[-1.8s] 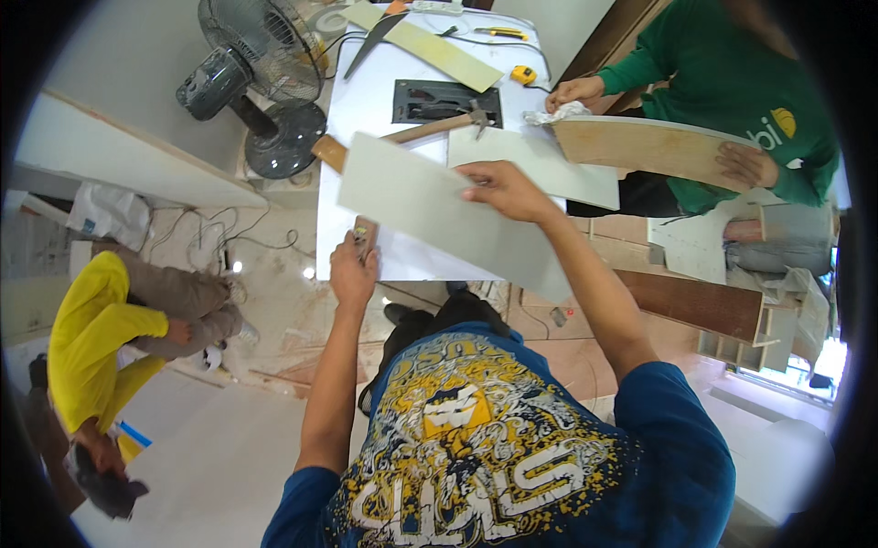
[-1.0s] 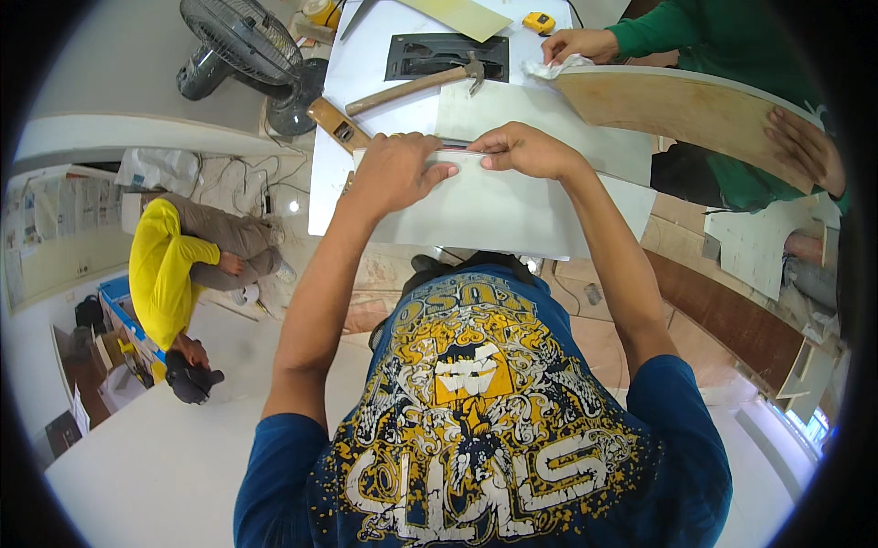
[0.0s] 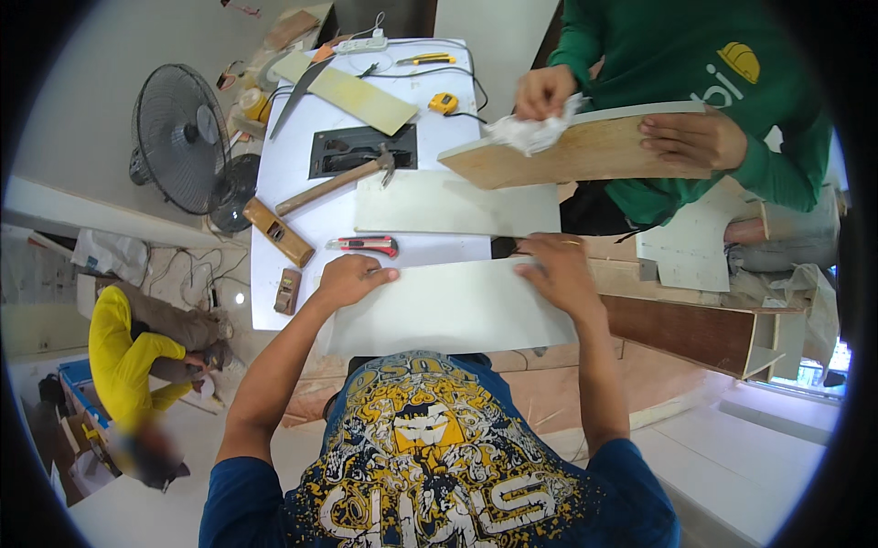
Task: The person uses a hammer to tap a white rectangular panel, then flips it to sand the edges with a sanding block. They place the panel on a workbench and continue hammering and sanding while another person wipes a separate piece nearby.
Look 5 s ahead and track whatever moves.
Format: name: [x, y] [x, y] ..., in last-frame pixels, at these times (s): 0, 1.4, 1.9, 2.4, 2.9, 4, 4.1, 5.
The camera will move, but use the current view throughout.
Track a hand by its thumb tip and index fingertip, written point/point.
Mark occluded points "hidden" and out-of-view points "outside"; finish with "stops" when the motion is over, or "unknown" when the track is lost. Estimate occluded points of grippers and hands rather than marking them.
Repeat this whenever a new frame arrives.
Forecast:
white rectangular panel: [453, 304] [497, 309] [485, 307] [483, 297] [449, 276] [430, 292] [429, 293] [438, 277]
left hand: [398, 275]/[375, 280] [498, 296]/[498, 249] [511, 310]/[505, 249] [419, 285]/[416, 278] [423, 280]/[395, 271] [419, 301]/[406, 281] [419, 300]/[406, 279] [346, 221]/[336, 205]
right hand: [524, 265]/[535, 244] [595, 297]/[590, 274] [594, 306]/[592, 272] [604, 289]/[602, 268] [556, 277]/[557, 259] [420, 256]/[430, 250] [420, 255]/[431, 250] [436, 277]/[452, 255]

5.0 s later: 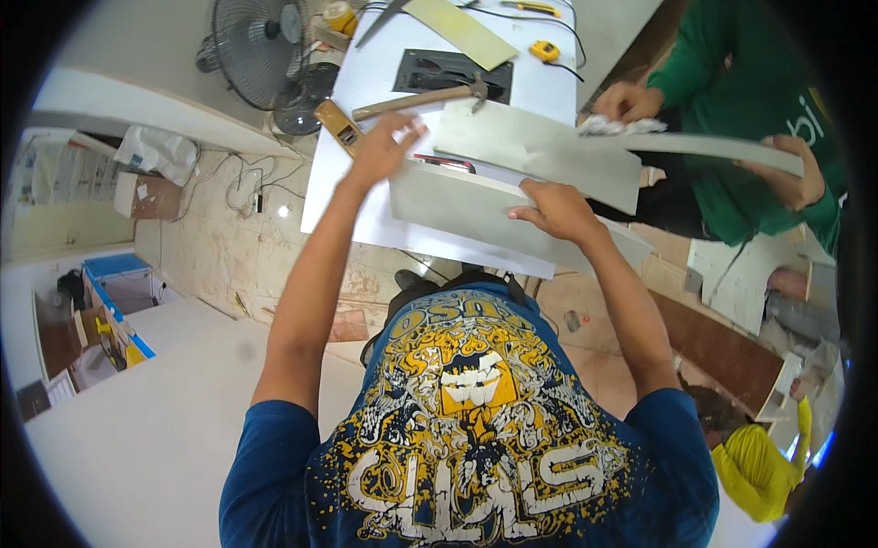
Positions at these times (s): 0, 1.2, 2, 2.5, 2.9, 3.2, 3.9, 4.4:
white rectangular panel: [510, 215] [448, 312] [433, 333] [433, 341] [436, 339] stops
claw hammer with wooden handle: [421, 99] [374, 273] [366, 257] [357, 282] [368, 260] [357, 277] [373, 267] [367, 283]
left hand: [425, 137]/[415, 121] [369, 278]/[389, 245] [374, 269]/[394, 245] [370, 280]/[396, 256] [372, 274]/[398, 251] [369, 281]/[396, 260] [378, 278]/[410, 253] [375, 285]/[407, 261]
right hand: [509, 213]/[528, 196] [453, 307]/[464, 271] [430, 326]/[435, 285] [430, 329]/[435, 290] stops

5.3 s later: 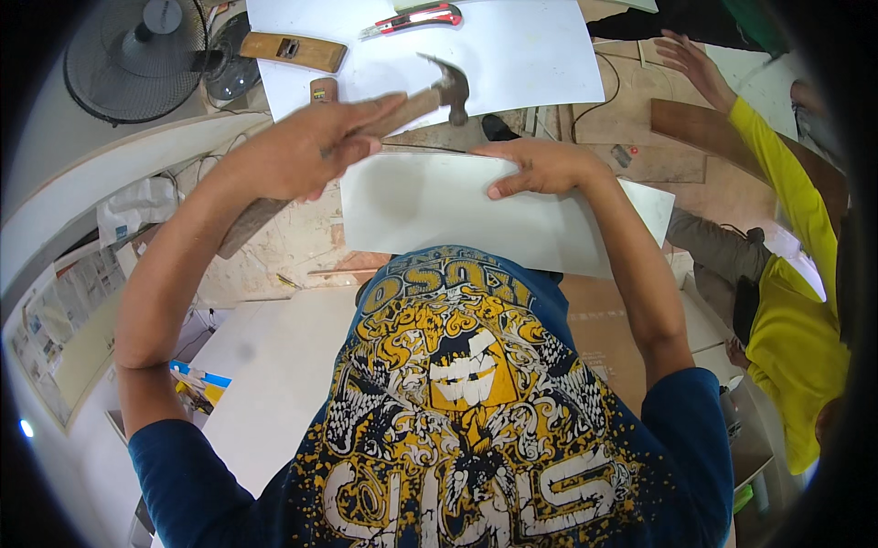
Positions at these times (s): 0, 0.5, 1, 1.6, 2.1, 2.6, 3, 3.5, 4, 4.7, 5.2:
white rectangular panel: [501, 212] [502, 211] [496, 208] [488, 198] [484, 205] [488, 205] [497, 217] [494, 215] [493, 212] [492, 211] [479, 196]
claw hammer with wooden handle: [357, 140] [349, 157] [293, 119] [292, 161] [284, 175] [282, 163] [306, 193] [302, 192] [302, 188] [286, 198] [337, 128]
thin dark metal blade: hidden hidden hidden hidden hidden hidden [428, 157] [426, 155] [428, 154] [423, 156] [415, 144]
left hand: [373, 158]/[401, 110] [368, 157]/[399, 115] [315, 120]/[329, 80] [307, 169]/[315, 122] [308, 184]/[326, 144] [309, 173]/[324, 129] [319, 179]/[342, 133] [317, 187]/[344, 142] [314, 182]/[337, 136] [297, 190]/[311, 143] [376, 139]/[354, 114]
right hand: [490, 200]/[469, 161] [490, 201]/[467, 162] [495, 196]/[471, 150] [478, 184]/[457, 138] [474, 192]/[454, 151] [481, 193]/[456, 154] [484, 194]/[459, 155] [482, 193]/[457, 153] [483, 191]/[459, 150] [482, 192]/[462, 148] [493, 176]/[484, 142]

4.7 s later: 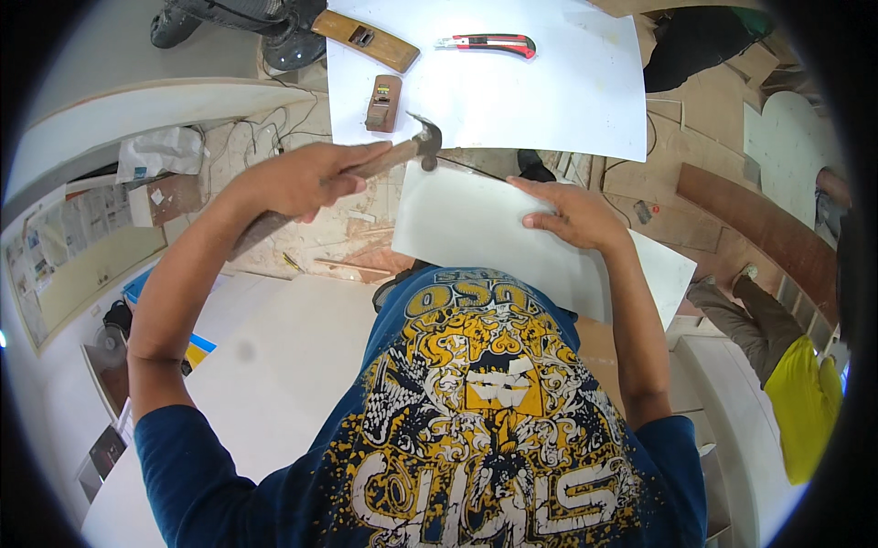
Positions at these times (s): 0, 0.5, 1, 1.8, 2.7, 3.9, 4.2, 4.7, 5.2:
white rectangular panel: [532, 238] [525, 222] [527, 218] [563, 220] [654, 154] [605, 98] [640, 118] [716, 171] [756, 217]
claw hammer with wooden handle: [346, 178] [407, 124] [410, 133] [420, 100] [468, 49] [473, 38] stops
thin dark metal blade: [480, 171] [476, 158] [471, 146] [550, 152] [688, 136] hidden hidden hidden hidden
left hand: [359, 173]/[381, 131] [443, 144]/[425, 114] [447, 149]/[429, 129] [443, 101]/[437, 98] [464, 35]/[451, 50] [400, 54]/[429, 41] [429, 65]/[460, 52] [532, 70]/[565, 77] [583, 146]/[578, 153]
right hand: [527, 219]/[517, 174] [543, 207]/[539, 173] [476, 160]/[497, 165] [536, 153]/[538, 152] [679, 127]/[670, 109] [731, 143]/[732, 132] [769, 165]/[763, 169] [836, 245]/[832, 243] unknown

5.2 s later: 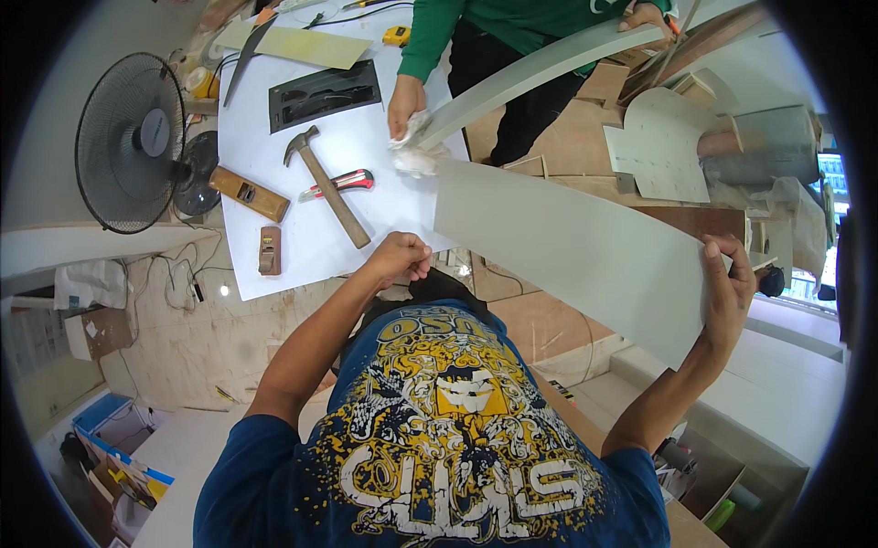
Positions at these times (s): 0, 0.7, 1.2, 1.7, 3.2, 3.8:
white rectangular panel: [576, 253] [569, 253] [568, 281] [545, 252] [550, 241] [568, 234]
left hand: [429, 249]/[428, 256] [458, 221]/[459, 220] [588, 257]/[603, 232] [399, 162]/[395, 154] [401, 163]/[395, 159] [412, 168]/[411, 186]
right hand: [707, 244]/[706, 246] [684, 256]/[688, 262] [664, 286]/[664, 279] [660, 298]/[659, 288] [684, 241]/[672, 233] [665, 232]/[654, 222]

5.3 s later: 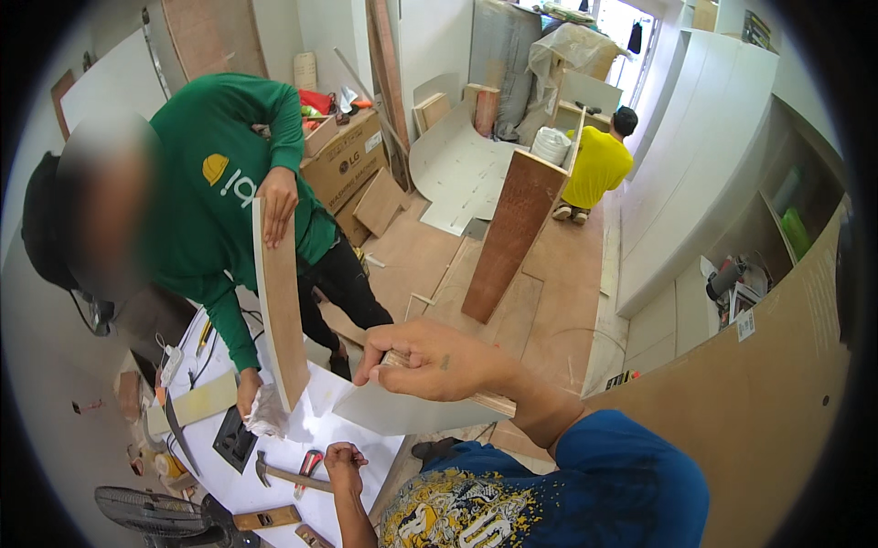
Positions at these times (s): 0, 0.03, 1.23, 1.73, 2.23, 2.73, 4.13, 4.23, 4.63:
white rectangular panel: [405, 411] [407, 410] [384, 404] [369, 416] [373, 411] [385, 404] [401, 366] [399, 368] [397, 372]
left hand: [346, 444]/[347, 445] [348, 443]/[349, 444] [365, 455]/[360, 454] [357, 449]/[367, 453] [353, 443]/[356, 443] [355, 420]/[334, 410] [396, 382]/[371, 333] [394, 383]/[367, 337] [392, 373]/[361, 339]
right hand: [381, 377]/[376, 378] [382, 375]/[376, 377] [393, 321]/[393, 325] [372, 330]/[370, 333] [386, 332]/[389, 329] [397, 314]/[402, 313] [395, 260]/[395, 273] [396, 261]/[395, 273] [385, 268]/[386, 275]

